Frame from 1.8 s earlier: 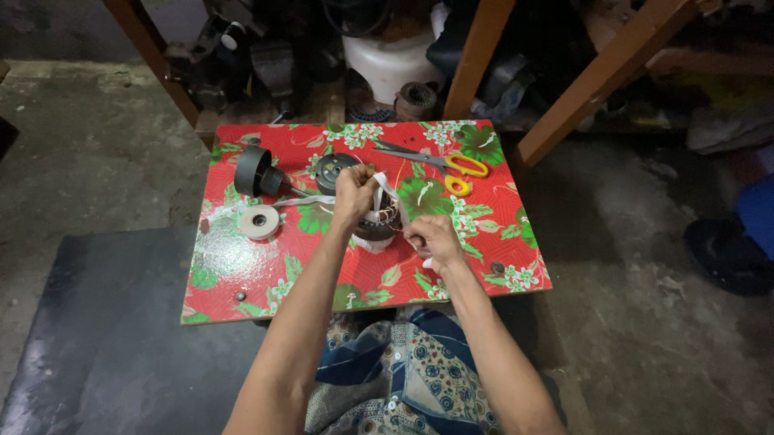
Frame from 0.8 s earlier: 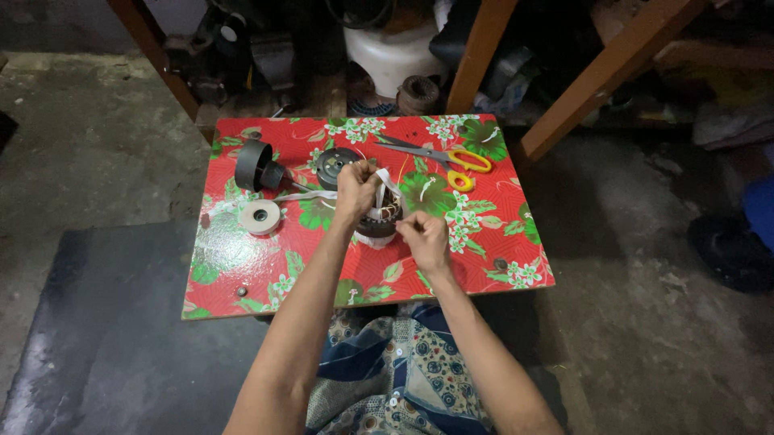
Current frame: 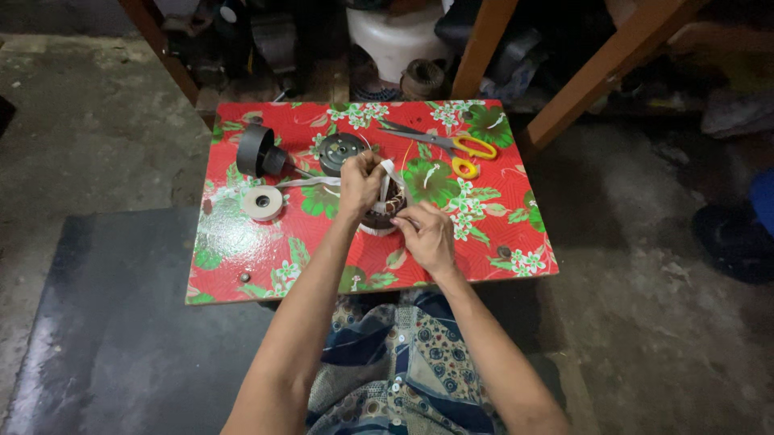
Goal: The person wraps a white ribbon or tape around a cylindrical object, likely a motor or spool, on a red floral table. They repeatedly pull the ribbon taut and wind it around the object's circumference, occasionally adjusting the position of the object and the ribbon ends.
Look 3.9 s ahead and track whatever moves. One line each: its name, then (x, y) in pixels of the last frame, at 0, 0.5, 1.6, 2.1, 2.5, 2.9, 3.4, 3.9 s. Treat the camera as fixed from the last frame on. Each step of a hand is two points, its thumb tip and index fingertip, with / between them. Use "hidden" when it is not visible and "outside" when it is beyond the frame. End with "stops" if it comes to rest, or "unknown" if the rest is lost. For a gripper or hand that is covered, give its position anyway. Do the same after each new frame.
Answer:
white ribbon strip: (393, 175) (394, 181) (410, 231) (408, 245) (402, 246) (400, 245) stops
left hand: (386, 164)/(384, 168) (383, 171)/(380, 175) (394, 240)/(402, 225) (391, 263)/(399, 250) (391, 272)/(396, 256) (389, 267)/(393, 255) (375, 255)/(393, 261) (397, 262)/(378, 248)
right hand: (396, 220)/(401, 216) (400, 225)/(400, 219) (409, 198)/(410, 193) (377, 213)/(376, 204) (384, 208)/(382, 203) (376, 209)/(377, 199) (374, 209)/(378, 198) (383, 205)/(378, 201)

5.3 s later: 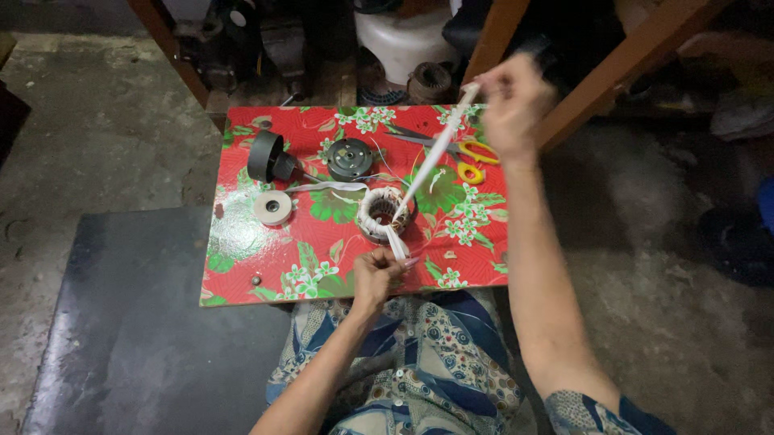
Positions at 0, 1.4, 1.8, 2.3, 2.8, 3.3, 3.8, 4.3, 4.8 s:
white ribbon strip: (433, 155) (402, 196) (401, 188) (403, 171) (402, 169) (397, 166) (387, 199) (394, 180) (396, 181)
left hand: (408, 260)/(399, 268) (410, 249)/(405, 247) (398, 246)/(397, 241) (402, 252)/(399, 241) (415, 217)/(388, 190) (396, 198)/(396, 194) (387, 188)/(388, 189) (396, 182)/(395, 179) (394, 196)/(371, 175)
right hand: (488, 75)/(498, 82) (410, 168)/(411, 166) (416, 153)/(414, 150) (414, 130)/(413, 127) (401, 122)/(405, 126) (389, 116)/(396, 117) (396, 204)/(402, 192) (395, 208)/(394, 202) (390, 199)/(393, 200)

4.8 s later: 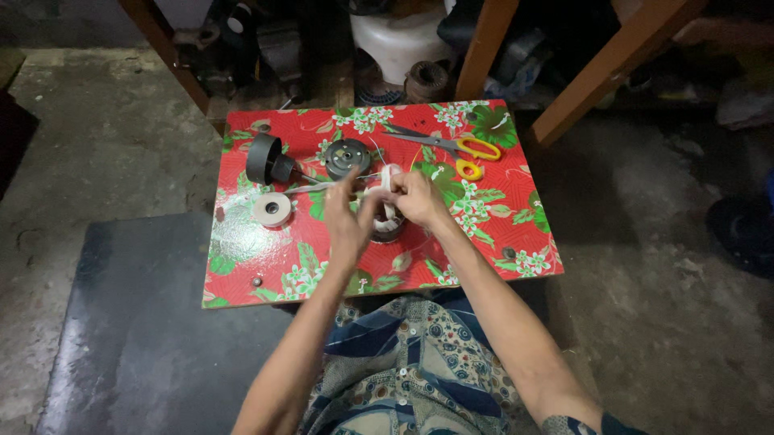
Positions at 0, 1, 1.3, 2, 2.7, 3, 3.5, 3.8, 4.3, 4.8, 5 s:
motor stator with copper windings: (387, 221) (381, 206) (381, 207) (377, 210) (377, 205) (377, 205) (389, 206) (392, 211) stops
left hand: (386, 194)/(363, 174) (389, 232)/(388, 220) (384, 234)/(388, 219) (398, 230)/(390, 220) (391, 227)/(390, 221) (394, 227)/(391, 220) (396, 224)/(395, 218) (390, 204)/(374, 199) (387, 189)/(377, 189) stops
right hand: (384, 197)/(387, 198) (390, 191)/(401, 200) (387, 189)/(397, 192) (375, 189)/(381, 195) (376, 183)/(378, 184) (375, 182)/(382, 188) (376, 186)/(385, 192) (380, 185)/(383, 188) (381, 181)/(386, 180) (404, 160)/(400, 154) (426, 162)/(424, 156)

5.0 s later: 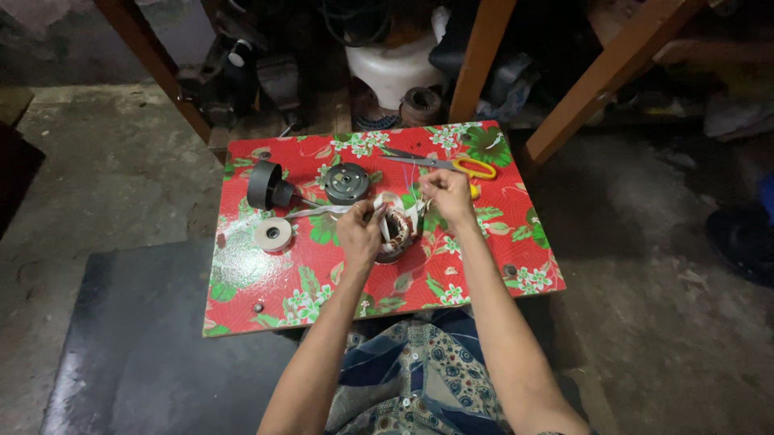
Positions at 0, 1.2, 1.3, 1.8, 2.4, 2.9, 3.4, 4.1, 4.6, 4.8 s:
white ribbon strip: (393, 201) (451, 184) (450, 206) (427, 264) (412, 246) (419, 216) (418, 215) (409, 230) (404, 229) (398, 224)
right hand: (422, 185)/(420, 179) (546, 149)/(554, 141) (535, 179)/(536, 175) (455, 237)/(454, 230) (417, 260)/(414, 240) (466, 216)/(470, 209) (454, 204)/(448, 207) (447, 268)/(456, 243) (452, 280)/(442, 270) (444, 297)/(434, 292)

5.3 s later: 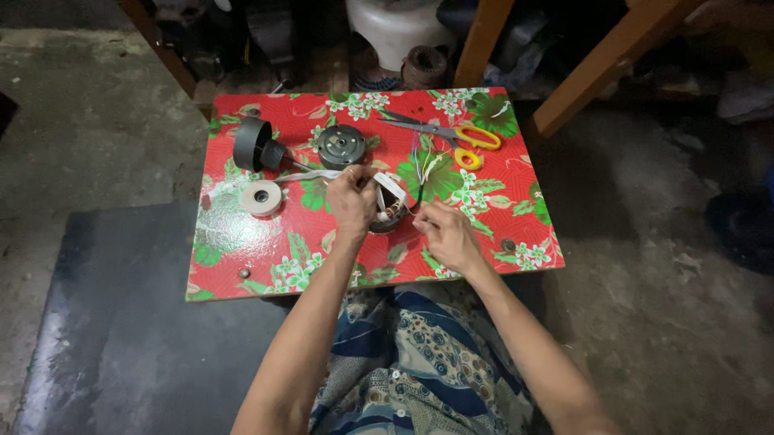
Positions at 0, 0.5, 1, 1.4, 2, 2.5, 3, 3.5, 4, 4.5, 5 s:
right hand: (419, 224)/(422, 224) (410, 227)/(414, 225) (408, 228)/(412, 227) (406, 225)/(410, 225) (407, 219)/(411, 220) (402, 224)/(410, 228) (397, 222)/(405, 224) (408, 232)/(402, 220) (398, 220)/(408, 219) (397, 216)/(406, 213) (399, 222)/(397, 221)

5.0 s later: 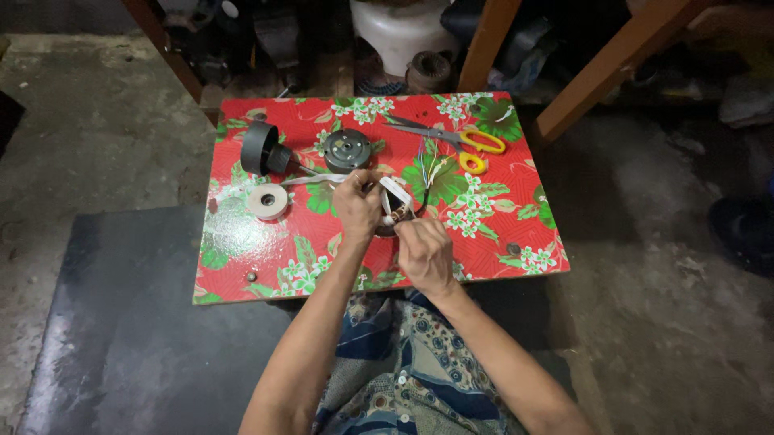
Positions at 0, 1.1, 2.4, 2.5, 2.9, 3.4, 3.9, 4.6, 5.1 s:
white ribbon strip: (398, 191) (422, 227) (420, 242) (419, 242) (423, 240) (421, 241) (416, 240) (406, 236) (404, 231)
left hand: (379, 180)/(377, 176) (407, 227)/(406, 223) (413, 247)/(414, 238) (413, 246)/(414, 237) (415, 246)/(415, 238) (415, 249)/(415, 238) (408, 238)/(407, 231) (408, 238)/(396, 228) (410, 236)/(403, 229)
right hand: (402, 229)/(400, 229) (388, 199)/(382, 193) (386, 202)/(388, 192) (386, 202)/(388, 191) (386, 203)/(384, 204) (389, 205)/(386, 200) (384, 208)/(379, 203) (383, 206)/(381, 201) (386, 180)/(387, 170)

